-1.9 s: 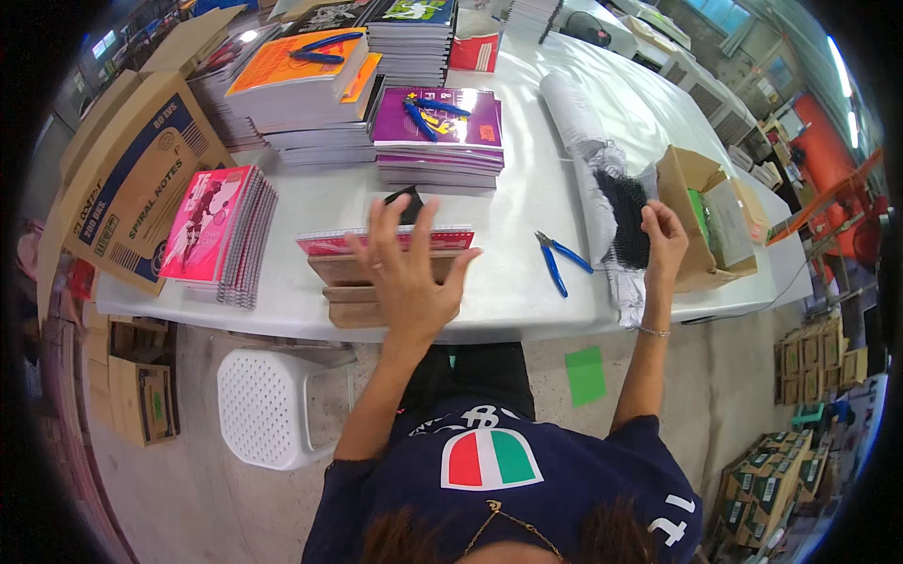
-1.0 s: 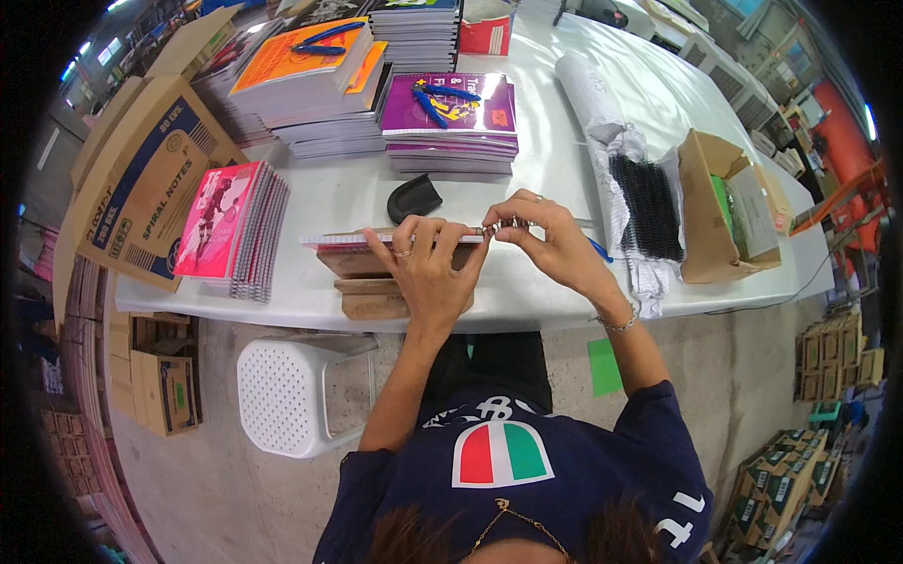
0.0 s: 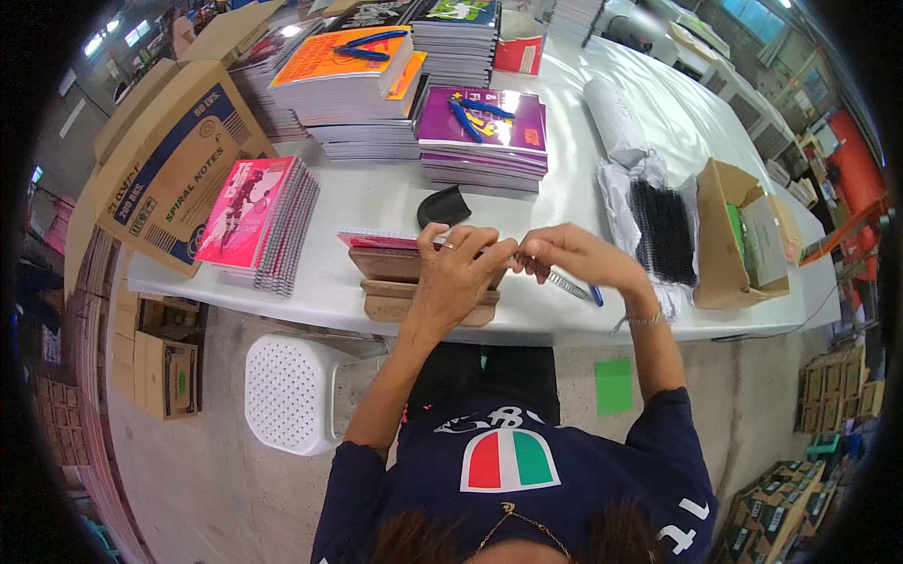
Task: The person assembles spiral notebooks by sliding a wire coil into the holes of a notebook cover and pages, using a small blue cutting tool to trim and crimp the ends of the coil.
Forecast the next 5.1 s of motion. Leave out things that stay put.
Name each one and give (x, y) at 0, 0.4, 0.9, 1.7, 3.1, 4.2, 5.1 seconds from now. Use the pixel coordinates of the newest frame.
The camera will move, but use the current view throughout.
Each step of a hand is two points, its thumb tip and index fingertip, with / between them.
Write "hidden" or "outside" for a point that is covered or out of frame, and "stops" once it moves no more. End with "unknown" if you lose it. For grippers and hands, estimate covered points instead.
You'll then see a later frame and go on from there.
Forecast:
pink-covered notebook: (418, 244) (413, 238) (413, 244) (403, 232) (425, 241) (416, 241) (428, 248)
black wire spiral coil: (559, 281) (552, 269) (544, 268) (521, 256) (554, 261) (553, 259) (540, 256)
curved black rubber pad: (443, 207) (432, 210) (509, 212) (480, 208) (505, 226) (510, 220) (498, 236)
left hand: (511, 264)/(512, 246) (513, 263)/(514, 243) (513, 265)/(508, 248) (444, 234)/(448, 221) (482, 255)/(454, 237) (492, 244)/(486, 234) (481, 252)/(460, 239)
right hand: (528, 240)/(524, 259) (452, 226)/(445, 206) (531, 203)/(506, 204) (496, 192)/(463, 200) (511, 227)/(513, 229) (530, 201)/(516, 218) (519, 238)/(520, 237)

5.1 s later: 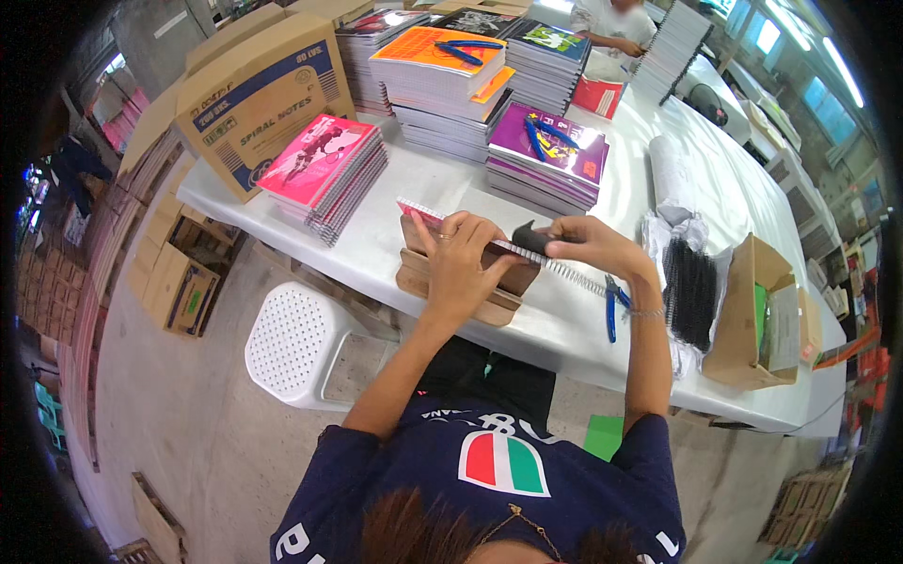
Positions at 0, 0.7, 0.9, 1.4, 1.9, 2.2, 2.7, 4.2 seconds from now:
pink-covered notebook: (468, 237) (469, 235) (475, 230) (467, 227) (479, 220) stops
curved black rubber pad: (533, 238) (517, 235) (533, 216) (521, 221) (539, 209) (529, 219) (555, 199) (535, 209)
left hand: (515, 254)/(499, 236) (519, 254)/(499, 215) (517, 252)/(497, 211) (495, 239)/(471, 216) (493, 233)/(472, 208) stops
right hand: (552, 248)/(554, 251) (531, 247)/(542, 244) (534, 218)/(542, 225) (545, 211)/(538, 226) (562, 204)/(551, 212) (549, 224)/(546, 228) (584, 188)/(557, 199) (545, 214)/(540, 220)

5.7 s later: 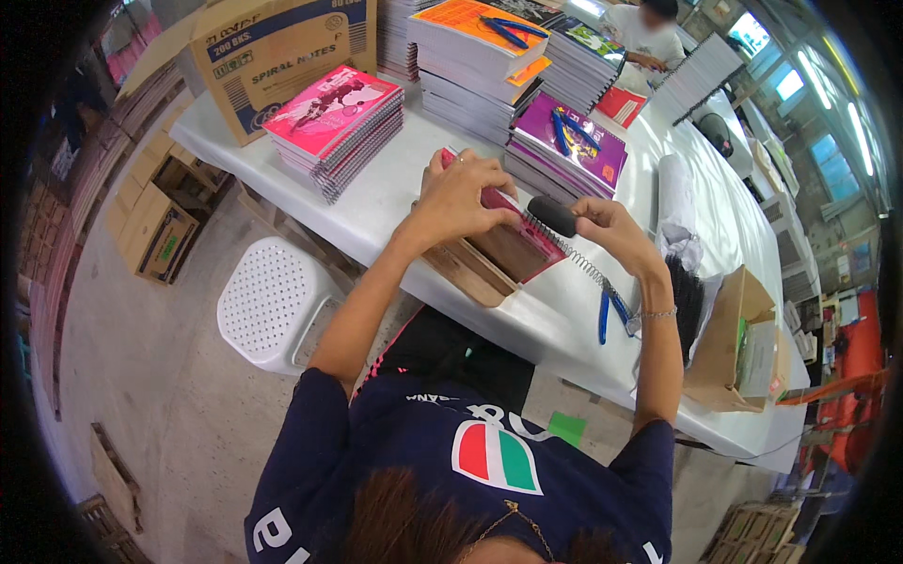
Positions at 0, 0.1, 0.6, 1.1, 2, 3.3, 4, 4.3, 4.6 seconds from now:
pink-covered notebook: (502, 206) (504, 204) (508, 212) (494, 217) (480, 214) (488, 217) (490, 216) (489, 214) (500, 217)
black wire spiral coil: (581, 262) (583, 261) (583, 262) (618, 327) (570, 285) (564, 279) (571, 273) (571, 272) (578, 263)
curved black rubber pad: (552, 216) (554, 215) (565, 205) (559, 211) (540, 245) (536, 233) (564, 224) stops
left hand: (516, 224)/(507, 202) (516, 222)/(506, 201) (514, 218)/(508, 205) (494, 227)/(502, 216) (495, 244)/(491, 230) (494, 239)/(490, 224) (515, 242)/(521, 229) (518, 243)/(521, 220) (514, 228)/(510, 201)
right hand: (580, 219)/(569, 229) (577, 217)/(570, 228) (582, 203)/(572, 218) (561, 260)/(580, 237) (553, 275)/(567, 254) (551, 252)/(562, 246) (583, 227)/(576, 233) stops

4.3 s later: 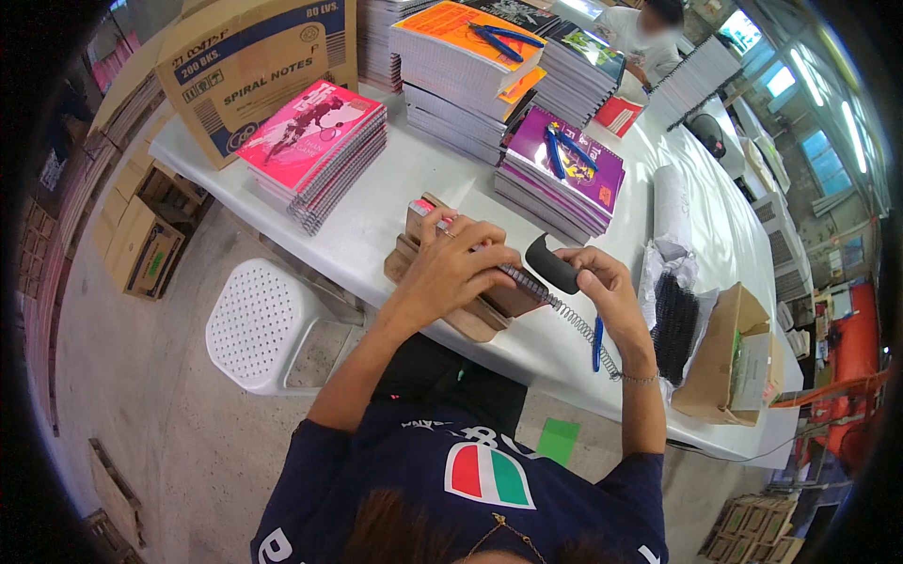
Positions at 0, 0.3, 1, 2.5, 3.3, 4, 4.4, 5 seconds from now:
pink-covered notebook: (480, 251) (491, 254) (488, 248) (495, 247) (495, 246) (495, 251) (499, 251) (494, 245)
black wire spiral coil: (566, 312) (573, 304) (567, 306) (571, 283) (573, 282) (574, 286) (577, 283) (575, 277)
curved black rubber pad: (552, 264) (558, 263) (537, 258) (558, 250) (558, 250) (558, 250) (558, 250) (622, 262)
blue-handled wire cutters: (600, 334) (600, 334) (600, 334) (534, 346) (522, 293) (531, 298) (587, 332) (609, 332)
left hand: (510, 282)/(514, 257) (506, 265)/(501, 237) (505, 261)/(495, 234) (509, 252)/(519, 241) (497, 247)/(509, 242) (508, 258)/(515, 251) (510, 235)/(522, 226) (509, 265)/(502, 225)
right hand: (576, 272)/(572, 276) (580, 269)/(571, 270) (563, 258)/(557, 269) (527, 362)/(496, 343) (515, 287)/(468, 286) (523, 291)/(487, 310) (572, 336)/(578, 328) (615, 279)/(613, 277)

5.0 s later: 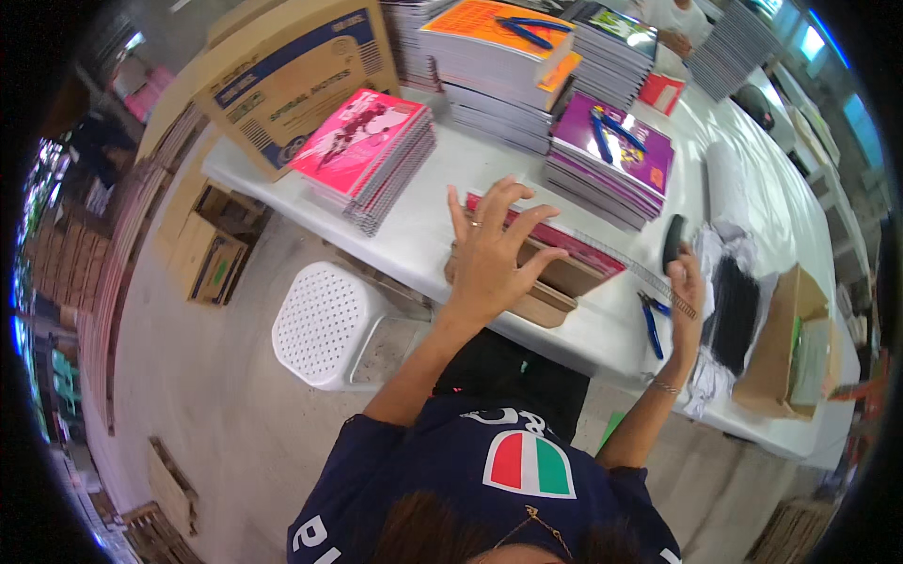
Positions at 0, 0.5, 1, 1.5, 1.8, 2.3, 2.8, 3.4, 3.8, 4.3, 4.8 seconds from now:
pink-covered notebook: (545, 234) (534, 238) (536, 235) (528, 244) (529, 236) (521, 258) (531, 249) (530, 235) stops
black wire spiral coil: (626, 262) (599, 259) (621, 265) (607, 270) (640, 266) (623, 284) (593, 263) (584, 251) (580, 248) (572, 244) (568, 240)
curved black rubber pad: (674, 244) (607, 244) (579, 228) (570, 237) (548, 221) (522, 239) (530, 218) (522, 204) (515, 204) (505, 203) (505, 196)
left hand: (561, 253)/(551, 214) (555, 253)/(540, 227) (539, 252)/(536, 228) (539, 252)/(529, 216) (533, 252)/(525, 203) (528, 243)/(517, 183) (507, 233)/(489, 208) (504, 220)/(488, 200) (502, 219)/(488, 201) (498, 219)/(481, 196) (485, 212)/(472, 192)
right hand: (671, 263)/(670, 261) (615, 237)/(610, 237) (573, 211)/(575, 216) (572, 216)/(572, 222) (547, 201)/(555, 212) (528, 216)/(531, 224) (542, 202)/(535, 187) (532, 182)/(531, 191) (518, 180)/(521, 186) (503, 179)/(515, 194) (507, 167)/(515, 186)

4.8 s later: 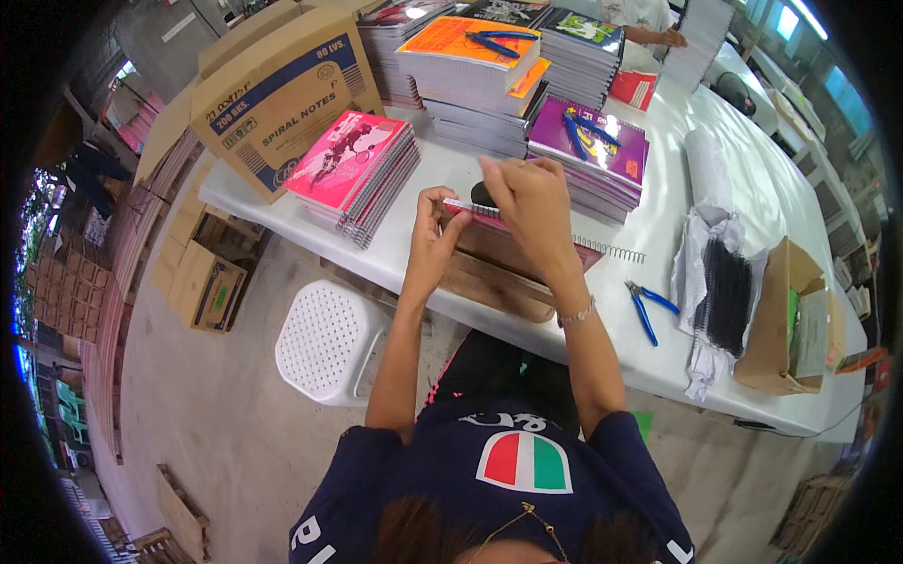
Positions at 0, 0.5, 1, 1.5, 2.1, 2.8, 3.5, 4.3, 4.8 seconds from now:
pink-covered notebook: (508, 233) (502, 226) (513, 234) (527, 229) (551, 240) (553, 239) (556, 247) (324, 129) (345, 152)
black wire spiral coil: (547, 233) (541, 221) (543, 224) (537, 218) (558, 228) (558, 228) (562, 231) (366, 127) (374, 161)
curved black rubber pad: (483, 195) (473, 187) (457, 188) (585, 170) (629, 249) stops
blue-handled wire cutters: (646, 303) (646, 303) (646, 303) (646, 303) (644, 310) (487, 277) (522, 321) (640, 312) (644, 314)
slotted wooden stand: (501, 276) (501, 276) (501, 276) (501, 276) (537, 278) (532, 268) stops
left hand: (468, 214)/(455, 197) (472, 210)/(452, 187) (471, 215)/(447, 186) (472, 210)/(456, 195) (495, 239)/(490, 231) (483, 248)/(491, 230) (491, 245)/(494, 220) (377, 59)/(378, 55) (339, 151)/(337, 128)
right hand: (483, 168)/(493, 186) (472, 158)/(485, 171) (457, 166)/(469, 177) (599, 167)/(597, 186) (638, 319)/(658, 297) (483, 299)/(502, 258) (515, 311)/(519, 282) (636, 314)/(645, 297) (660, 254)/(663, 240)

